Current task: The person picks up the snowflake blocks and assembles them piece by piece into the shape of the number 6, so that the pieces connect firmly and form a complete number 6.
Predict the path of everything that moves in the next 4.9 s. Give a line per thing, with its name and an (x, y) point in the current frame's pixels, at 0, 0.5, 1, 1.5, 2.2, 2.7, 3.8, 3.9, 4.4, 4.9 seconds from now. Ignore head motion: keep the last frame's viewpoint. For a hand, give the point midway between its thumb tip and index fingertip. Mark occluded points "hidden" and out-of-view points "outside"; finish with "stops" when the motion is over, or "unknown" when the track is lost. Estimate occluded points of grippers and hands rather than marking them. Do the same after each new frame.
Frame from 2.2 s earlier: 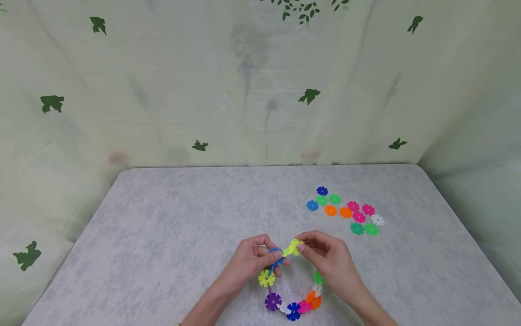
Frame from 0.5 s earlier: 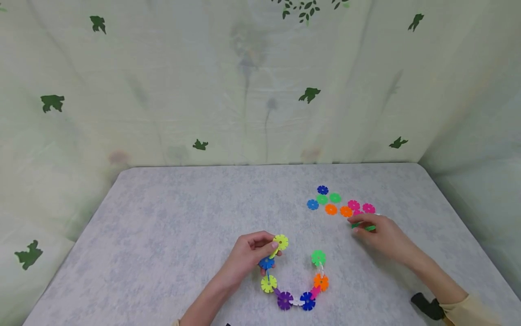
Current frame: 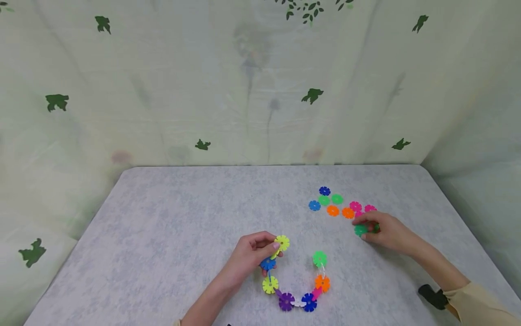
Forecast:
teal green snowflake block: (361, 230) (356, 232) (333, 231) (306, 240) (293, 248) (290, 250) (288, 241) stops
right hand: (350, 232) (345, 232) (326, 230) (300, 236) (290, 249) (288, 252) (349, 231) (357, 231) (365, 233) (361, 234)

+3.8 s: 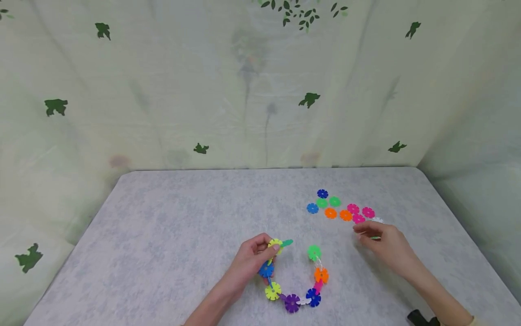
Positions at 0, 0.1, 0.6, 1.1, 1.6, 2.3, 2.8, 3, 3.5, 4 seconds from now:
yellow snowflake block: (275, 245) (276, 246) (276, 247) (276, 247) (275, 247) (277, 248) (277, 249) (276, 249) (274, 264) (269, 264)
teal green snowflake block: (287, 243) (287, 243) (288, 245) (288, 244) (288, 244) (288, 246) (288, 247) (287, 247) (284, 256) (276, 257)
light green snowflake block: (371, 232) (371, 232) (372, 232) (366, 238) (331, 244) (302, 241) (299, 243) (297, 244) (290, 246) (284, 246)
right hand: (347, 233) (355, 233) (363, 235) (358, 236) (322, 240) (295, 238) (293, 241) (292, 244) (286, 244) (301, 238)

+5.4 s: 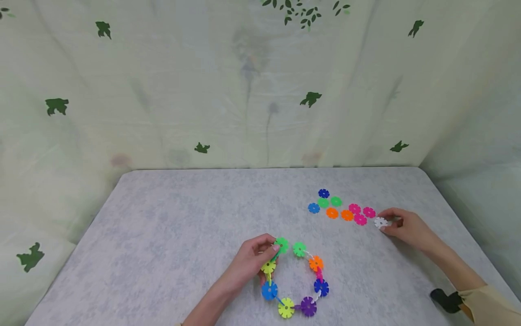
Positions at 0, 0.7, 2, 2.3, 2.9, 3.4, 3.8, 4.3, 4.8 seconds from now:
multicolored snowflake block assembly: (295, 278) (295, 277) (296, 278) (297, 278) (299, 282) (295, 277) (294, 272) (290, 268) (288, 269)
white snowflake block: (380, 223) (366, 223) (303, 241) (298, 241) (296, 245) (292, 243) (288, 241) (285, 241) (284, 241)
right hand: (371, 224) (359, 218) (298, 238) (293, 241) (291, 245) (298, 244) (297, 242) (292, 241) (289, 244)

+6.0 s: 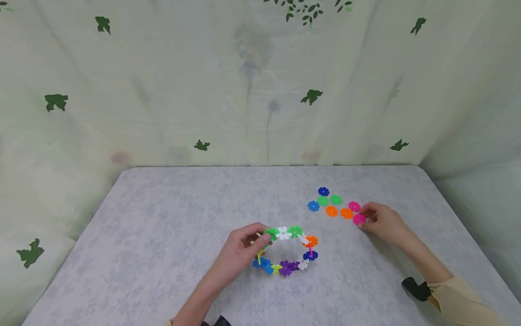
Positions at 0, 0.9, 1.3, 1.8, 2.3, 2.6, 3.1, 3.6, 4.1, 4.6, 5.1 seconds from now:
multicolored snowflake block assembly: (285, 252) (288, 251) (284, 251) (289, 247) (289, 249) (287, 252) (286, 256) (285, 265) (285, 271) (285, 271) (289, 277)
yellow snowflake block: (260, 254) hidden hidden hidden hidden hidden (258, 254) (259, 259) (259, 260) (259, 261) (262, 266)
light green snowflake block: (272, 234) (279, 237) (288, 244) (290, 247) (290, 248) (285, 241) (268, 233) (273, 239) (272, 243) (273, 244) (277, 249)
white snowflake block: (283, 233) (291, 236) (294, 240) hidden hidden hidden (279, 230) (284, 241) (284, 243) (284, 244) (289, 251)
pink snowflake block: (359, 219) (324, 230) (307, 241) (304, 242) (301, 244) (295, 237) (274, 221) (280, 231) (280, 234) (281, 234) (286, 241)
pink snowflake block: (370, 209) (370, 209) (370, 209) (370, 209) (370, 209) (370, 209) (370, 209) (369, 209) (369, 208) (369, 212) (340, 221)
left hand: (266, 236) (273, 239) (281, 248) (283, 247) (284, 249) (278, 244) (261, 232) (267, 240) (267, 241) (267, 239) (271, 245)
right hand: (351, 220) (320, 226) (303, 239) (300, 240) (296, 245) (298, 237) (320, 220) (351, 206) (360, 207) (361, 211) (332, 217)

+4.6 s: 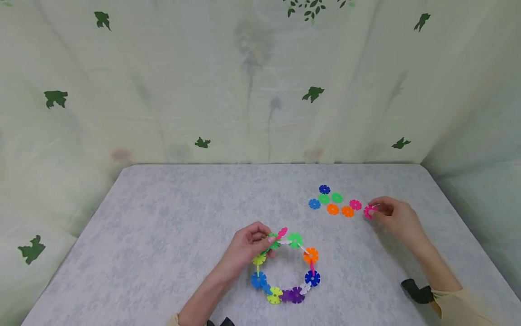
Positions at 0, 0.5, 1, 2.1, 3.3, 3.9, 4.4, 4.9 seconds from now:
multicolored snowflake block assembly: (286, 269) (289, 275) (289, 275) (292, 277) (290, 279) (286, 278) (285, 273) (285, 272)
yellow snowflake block: (259, 259) (262, 264) (263, 265) (266, 266) (265, 267) (257, 276) (257, 272) (256, 271)
light green snowflake block: (274, 242) (278, 247) (279, 248) (281, 250) (280, 250) (270, 257) (267, 252) (265, 251)
white snowflake block: (285, 242) (290, 249) (292, 250) (294, 252) (294, 253) (281, 250) (278, 245) (276, 245)
pink snowflake block: (282, 233) (287, 240) (288, 241) (291, 241) (289, 245) (276, 246) (271, 241) (269, 240)
pink snowflake block: (370, 211) (341, 220) (305, 230) (301, 233) (297, 236) (282, 234) (276, 229) (274, 229)
left hand: (267, 238) (272, 243) (273, 245) (276, 246) (276, 244) (274, 234) (266, 231) (265, 230)
right hand: (362, 210) (333, 216) (300, 229) (297, 228) (292, 233) (304, 228) (346, 204) (346, 206)

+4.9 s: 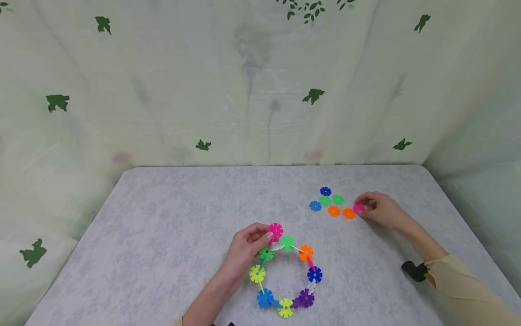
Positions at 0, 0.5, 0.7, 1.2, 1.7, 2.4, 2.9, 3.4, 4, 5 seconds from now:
multicolored snowflake block assembly: (286, 274) (285, 275) (286, 275) (288, 278) (291, 281) (295, 282) (292, 281) stops
yellow snowflake block: (257, 273) (257, 274) (257, 274) (259, 278) (263, 281) (264, 281) (264, 283) (261, 283) stops
teal green snowflake block: (262, 263) (262, 264) (262, 264) (265, 268) (269, 272) (271, 273) (270, 273) (266, 272) stops
light green snowflake block: (266, 254) (267, 254) (266, 254) (271, 259) (275, 263) (278, 265) (276, 263) (271, 262) stops
white snowflake block: (277, 247) (277, 247) (278, 248) (283, 253) (289, 259) (292, 260) (288, 257) (283, 256) stops
pink snowflake block: (270, 243) (271, 244) (271, 244) (276, 248) (282, 254) (285, 255) (282, 251) (276, 251) stops
pink snowflake block: (275, 232) (276, 232) (276, 232) (281, 236) (290, 242) (292, 242) (287, 239) (281, 238) stops
pink snowflake block: (358, 208) (361, 207) (354, 213) (322, 228) (309, 231) (302, 232) (289, 226) stops
left hand: (266, 232) (266, 232) (267, 233) (272, 236) (280, 242) (283, 241) (278, 239) (272, 238) stops
right hand: (348, 208) (352, 206) (344, 211) (317, 225) (304, 229) (298, 228) (283, 220) (277, 222) (290, 222) (342, 212)

